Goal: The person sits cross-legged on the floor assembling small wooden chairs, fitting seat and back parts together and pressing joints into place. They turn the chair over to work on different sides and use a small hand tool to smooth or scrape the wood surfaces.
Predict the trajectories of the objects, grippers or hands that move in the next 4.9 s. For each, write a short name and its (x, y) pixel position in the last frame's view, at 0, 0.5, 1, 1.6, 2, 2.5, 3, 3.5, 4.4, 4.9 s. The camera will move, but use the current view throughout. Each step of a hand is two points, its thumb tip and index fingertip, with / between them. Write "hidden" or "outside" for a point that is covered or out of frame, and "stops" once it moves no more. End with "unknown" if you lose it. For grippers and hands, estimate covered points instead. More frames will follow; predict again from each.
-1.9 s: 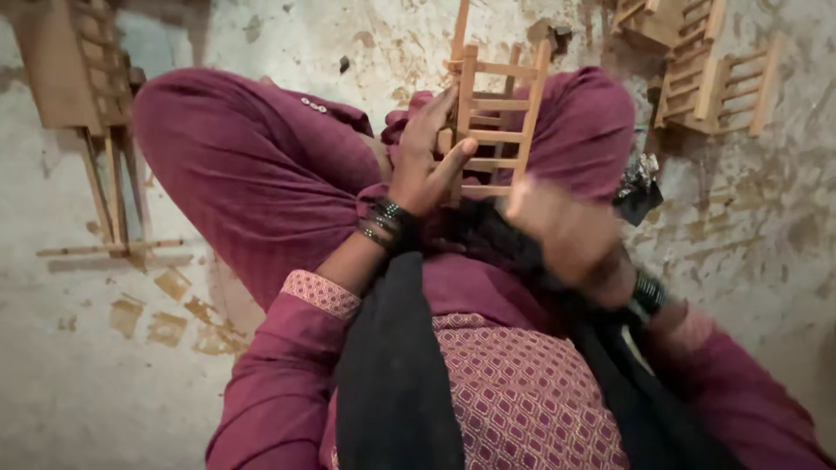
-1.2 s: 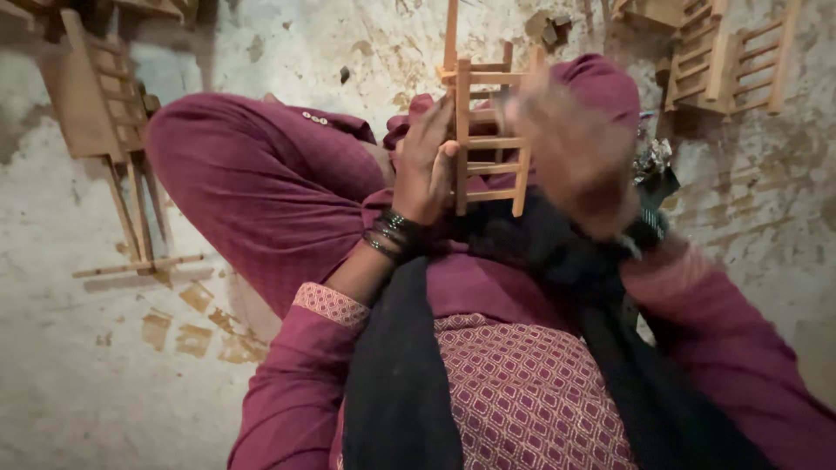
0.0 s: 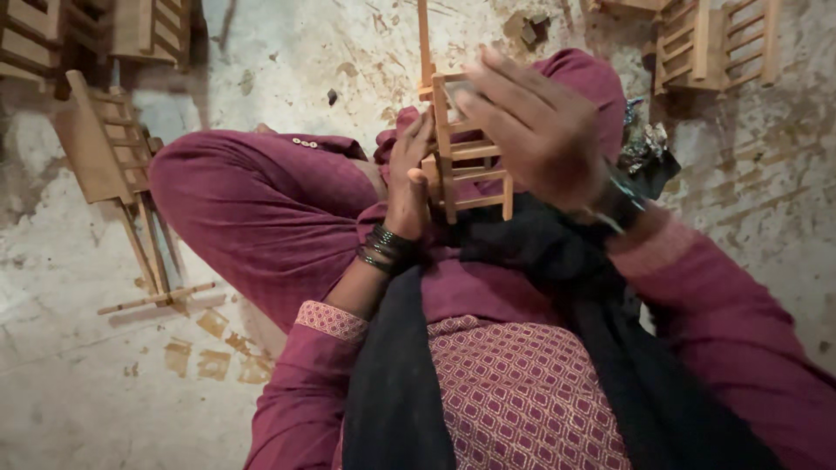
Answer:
miniature wooden cart with rails and long shafts: (465, 141) (513, 127) (532, 133) (521, 123) (501, 125) (475, 127) (470, 126) (479, 123) (469, 130) (471, 133)
small piece of sandpaper: (457, 97) (495, 166) (517, 253) (523, 220) (555, 142) (530, 136) (530, 126) (561, 120) (483, 72) (513, 74)
left hand: (413, 170)/(427, 108) (490, 186)/(483, 116) (492, 172)/(476, 104) (484, 162)/(468, 99) (463, 160)/(454, 104) (436, 160)/(431, 107) (430, 159)/(425, 106) (443, 157)/(432, 103) (442, 164)/(430, 108) (439, 170)/(431, 113)
right hand: (475, 117)/(470, 97) (536, 185)/(519, 162) (530, 261)/(521, 248) (545, 247)/(533, 238) (593, 115)/(604, 93) (497, 183)/(544, 105) (557, 136)/(566, 93) (542, 135)/(577, 77) (492, 109)/(486, 77) (508, 95)/(511, 76)

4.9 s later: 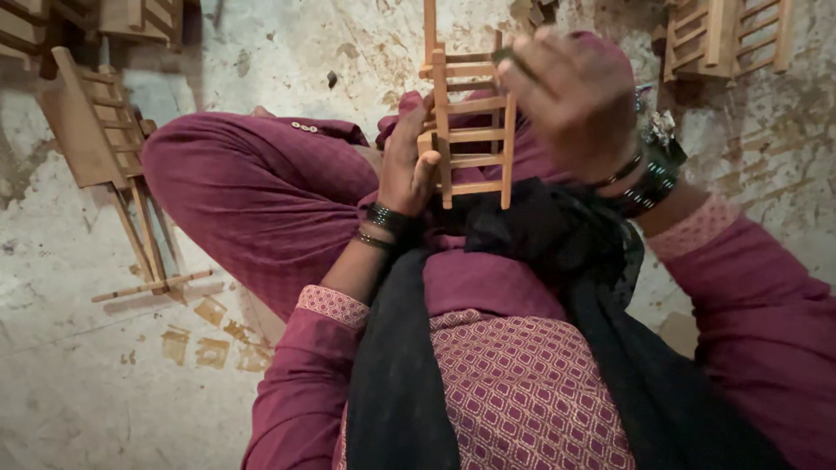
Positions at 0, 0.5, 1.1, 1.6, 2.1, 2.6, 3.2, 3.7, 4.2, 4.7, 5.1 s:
miniature wooden cart with rails and long shafts: (468, 117) (451, 137) (471, 153) (540, 134) (614, 87) (640, 54) (669, 126) (688, 161) (688, 170) (670, 164) (666, 159)
small piece of sandpaper: (509, 60) (451, 66) (520, 131) (611, 124) (693, 117) (748, 99) (835, 71) (710, 69) (729, 30) (712, 54) (668, 67)
left hand: (435, 152)/(430, 97) (426, 170)/(424, 99) (443, 160)/(439, 129) (509, 140)/(516, 115) (583, 93)/(587, 70) (600, 54)/(605, 31) (628, 95)/(639, 76) (659, 139)/(664, 119) (667, 154)/(662, 123) (642, 139)/(651, 115) (636, 136)/(647, 113)
right hand: (504, 80)/(507, 62) (453, 107)/(449, 85) (530, 149)/(521, 135) (647, 146)/(646, 132) (709, 123)/(704, 110) (644, 130)/(651, 122) outside (724, 85)/(714, 70) (714, 61)/(717, 53) (717, 67)/(706, 58) (699, 53)/(686, 60)

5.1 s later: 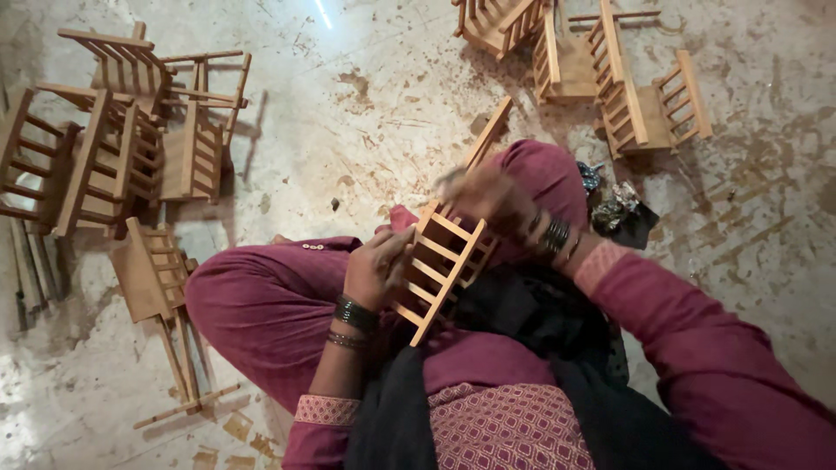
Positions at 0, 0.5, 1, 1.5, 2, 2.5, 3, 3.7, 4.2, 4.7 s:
miniature wooden cart with rails and long shafts: (441, 261) (440, 256) (438, 251) (415, 239) (435, 271) (411, 274) (414, 268) (420, 263) (418, 267) (383, 254)
small piece of sandpaper: (451, 180) (454, 164) (494, 105) (438, 173) (478, 153) (467, 114) (453, 124) (421, 207) (423, 223) (420, 218)
left hand: (409, 245)/(414, 225) (408, 245)/(413, 222) (423, 255)/(408, 220) (395, 246)/(393, 208) (404, 273)/(414, 234) (381, 263)/(390, 216) (385, 252)/(397, 211) (396, 241)/(407, 214) (392, 245)/(398, 204) (415, 265)/(328, 230)
right hand: (469, 167)/(464, 173) (468, 169)/(459, 169) (504, 108)/(495, 105) (450, 172)/(440, 174) (486, 159)/(485, 165) (466, 130)/(464, 135) (459, 132)/(459, 138) (437, 194)/(433, 193) (436, 220)/(440, 214) (420, 209)/(407, 196)

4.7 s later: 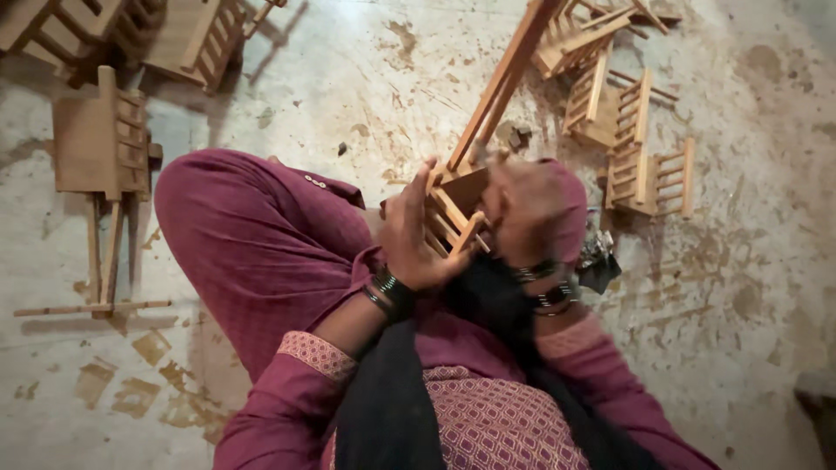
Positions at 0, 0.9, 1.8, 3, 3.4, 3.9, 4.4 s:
miniature wooden cart with rails and long shafts: (457, 206) (458, 222) (471, 231) (487, 234) (496, 221) (508, 212) (501, 206)
small piece of sandpaper: (464, 188) (486, 171) (474, 164) (492, 170) (528, 137) (633, 88) (591, 87)
left hand: (475, 229)/(419, 160) (479, 262)/(432, 189) (493, 273)/(454, 198) (500, 284)/(460, 206) (501, 280)/(454, 200) (508, 277)/(464, 190) (503, 271)/(452, 185)
right hand: (491, 176)/(485, 159) (493, 174)/(492, 159) (484, 175)/(494, 164) (500, 188)/(490, 176) (549, 142)/(554, 149) (614, 97)/(624, 111) (614, 87)/(618, 104)

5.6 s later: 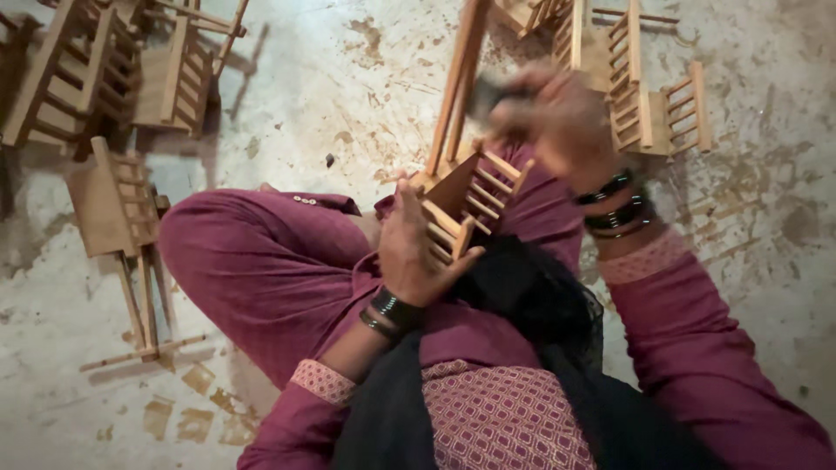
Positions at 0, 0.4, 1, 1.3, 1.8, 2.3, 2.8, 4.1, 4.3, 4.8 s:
miniature wooden cart with rails and long shafts: (457, 193) (458, 193) (457, 191) (444, 198) (449, 176) (471, 182) (463, 190) (459, 215) (460, 210) (456, 198)
small piece of sandpaper: (491, 99) (470, 113) (466, 138) (465, 149) (524, 133) (485, 99) (469, 135) (494, 178) (517, 135) (548, 147)
left hand: (476, 251)/(397, 184) (478, 253)/(396, 184) (477, 247)/(395, 179) (475, 247)/(392, 180) (470, 224)/(380, 143) (490, 225)/(435, 138) (480, 232)/(425, 150) (501, 272)/(532, 252) (497, 262)/(527, 239) (495, 249)/(510, 216)

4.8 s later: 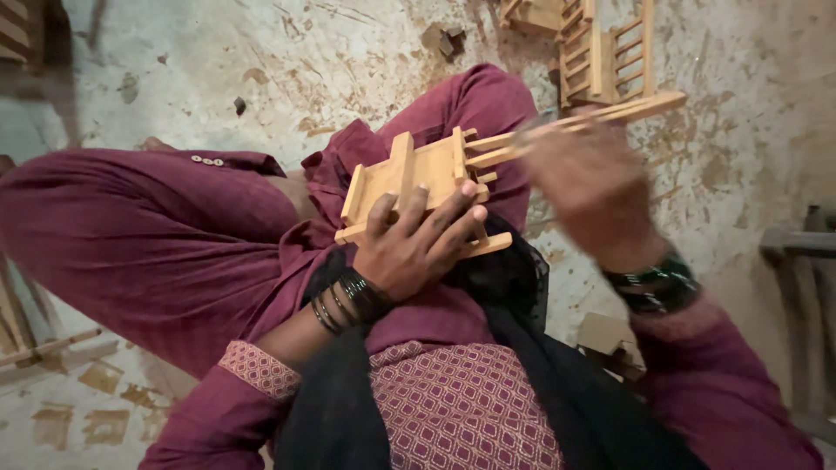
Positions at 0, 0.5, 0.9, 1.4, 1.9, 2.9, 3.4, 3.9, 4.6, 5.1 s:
miniature wooden cart with rails and long shafts: (418, 180) (413, 181) (407, 183) (399, 176) (392, 207) (384, 203) (369, 169) (386, 174) (370, 169) (355, 160)
small piece of sandpaper: (530, 129) (534, 127) (478, 157) (574, 127) (506, 142) (587, 208) (515, 84) (516, 28) (485, 66) (498, 20)
left hand: (462, 238)/(480, 203) (456, 241)/(472, 205) (452, 239)/(471, 202) (439, 250)/(469, 226) (419, 286)/(444, 277) (408, 267)/(418, 247) (367, 198)/(359, 95) (376, 217)/(381, 122) (347, 178)/(360, 96) (328, 161)/(341, 90)
right hand: (547, 147)/(536, 136) (542, 168)/(540, 144) (509, 191)/(501, 173) (574, 172)/(571, 155) (536, 149)/(517, 144) (599, 192)/(570, 190) (531, 98)/(524, 73) (509, 40)/(505, 26) (490, 105)/(478, 82) (514, 39)/(512, 29)

